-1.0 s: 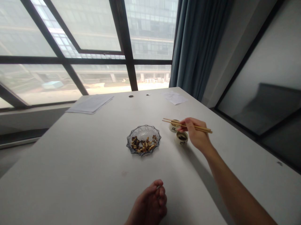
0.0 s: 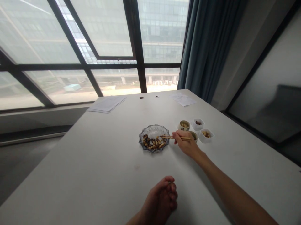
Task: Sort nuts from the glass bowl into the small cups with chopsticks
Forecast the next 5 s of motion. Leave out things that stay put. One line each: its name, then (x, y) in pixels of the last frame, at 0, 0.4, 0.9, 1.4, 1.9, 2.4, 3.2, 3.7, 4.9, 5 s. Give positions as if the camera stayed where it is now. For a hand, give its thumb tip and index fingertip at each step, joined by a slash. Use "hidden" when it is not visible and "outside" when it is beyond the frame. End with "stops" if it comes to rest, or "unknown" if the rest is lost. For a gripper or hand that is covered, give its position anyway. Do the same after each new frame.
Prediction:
pair of wooden chopsticks: (177, 137) (178, 137) (217, 119) (218, 118) (181, 136) (176, 139) (176, 140) (176, 138) (180, 136) (180, 136)
small dark dried berry: hidden (163, 134) (193, 114) hidden hidden hidden hidden hidden hidden hidden
right hand: (173, 132)/(176, 143) (175, 132)/(176, 142) (218, 108)/(212, 116) (216, 109)/(212, 117) (176, 130)/(178, 142) (171, 134)/(174, 144) (170, 135)/(173, 145) (172, 133)/(173, 142) (178, 129)/(175, 138) (178, 129)/(175, 138)

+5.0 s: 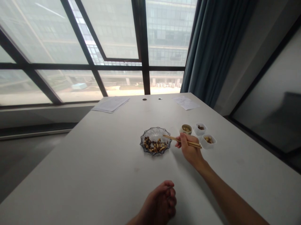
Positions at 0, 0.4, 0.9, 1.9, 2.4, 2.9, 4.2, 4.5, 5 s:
pair of wooden chopsticks: (182, 141) (182, 141) (184, 139) (195, 133) (222, 125) (186, 137) (179, 141) (178, 141) (212, 125)
small dark dried berry: hidden hidden hidden hidden hidden hidden hidden (159, 140) (185, 116)
right hand: (180, 133)/(176, 142) (180, 133)/(176, 143) (181, 133)/(178, 139) (196, 123)/(189, 131) (221, 115)/(216, 123) (182, 129)/(179, 136) (175, 135)/(174, 142) (176, 134)/(174, 142) (218, 115)/(207, 122)

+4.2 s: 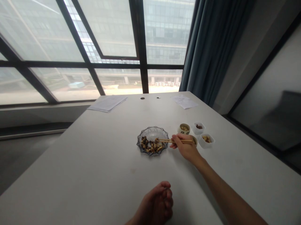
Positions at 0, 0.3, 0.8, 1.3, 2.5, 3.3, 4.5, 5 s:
pair of wooden chopsticks: (176, 141) (176, 141) (210, 124) (221, 125) (177, 138) (177, 140) (219, 125) (221, 123)
small dark dried berry: hidden (156, 140) (182, 115) (199, 121) hidden hidden hidden hidden
right hand: (173, 135)/(171, 142) (174, 134)/(172, 142) (216, 115)/(206, 121) (221, 114)/(215, 122) (176, 132)/(173, 137) (175, 133)/(172, 140) (220, 114)/(210, 122) (220, 112)/(214, 119)

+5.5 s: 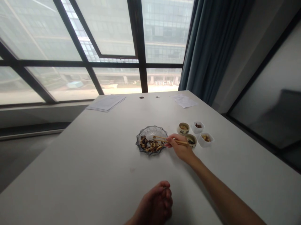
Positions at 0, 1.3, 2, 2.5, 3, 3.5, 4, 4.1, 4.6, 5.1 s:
pair of wooden chopsticks: (172, 141) (231, 126) (178, 141) (175, 142) (180, 138) (221, 122) (210, 124) (196, 132) (175, 148) (172, 147)
small dark dried berry: hidden hidden hidden hidden (162, 134) (201, 120) hidden hidden hidden hidden
right hand: (168, 137)/(166, 141) (223, 116)/(222, 122) (172, 134)/(173, 145) (169, 136)/(171, 147) (175, 132)/(175, 142) (218, 112)/(215, 119) (207, 114)/(203, 121) (192, 121)/(189, 130) (169, 139)/(172, 152) (167, 139)/(170, 151)

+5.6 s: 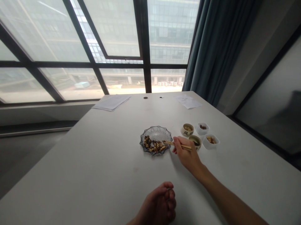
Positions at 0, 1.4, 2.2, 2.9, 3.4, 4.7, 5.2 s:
pair of wooden chopsticks: (178, 145) (193, 138) (168, 131) (174, 136) (195, 128) (185, 134) (181, 136)
right hand: (174, 137)/(175, 150) (186, 130)/(184, 138) (163, 125)/(166, 135) (170, 129)/(171, 138) (194, 118)/(189, 127) (181, 127)/(179, 134) (177, 130)/(176, 136)

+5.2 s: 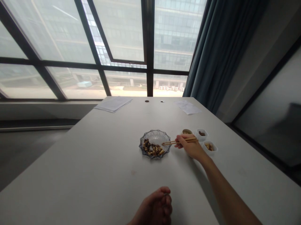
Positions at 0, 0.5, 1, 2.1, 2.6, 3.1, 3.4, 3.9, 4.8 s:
pair of wooden chopsticks: (180, 141) (183, 139) (227, 129) (179, 144) (178, 144) (196, 135) (240, 135) (235, 132) (175, 144)
right hand: (176, 135)/(175, 141) (182, 129)/(179, 137) (228, 118)/(222, 127) (175, 137)/(174, 145) (174, 137)/(173, 145) (193, 126)/(189, 133) (232, 122)/(229, 131) (229, 119)/(225, 128) (173, 135)/(171, 144)

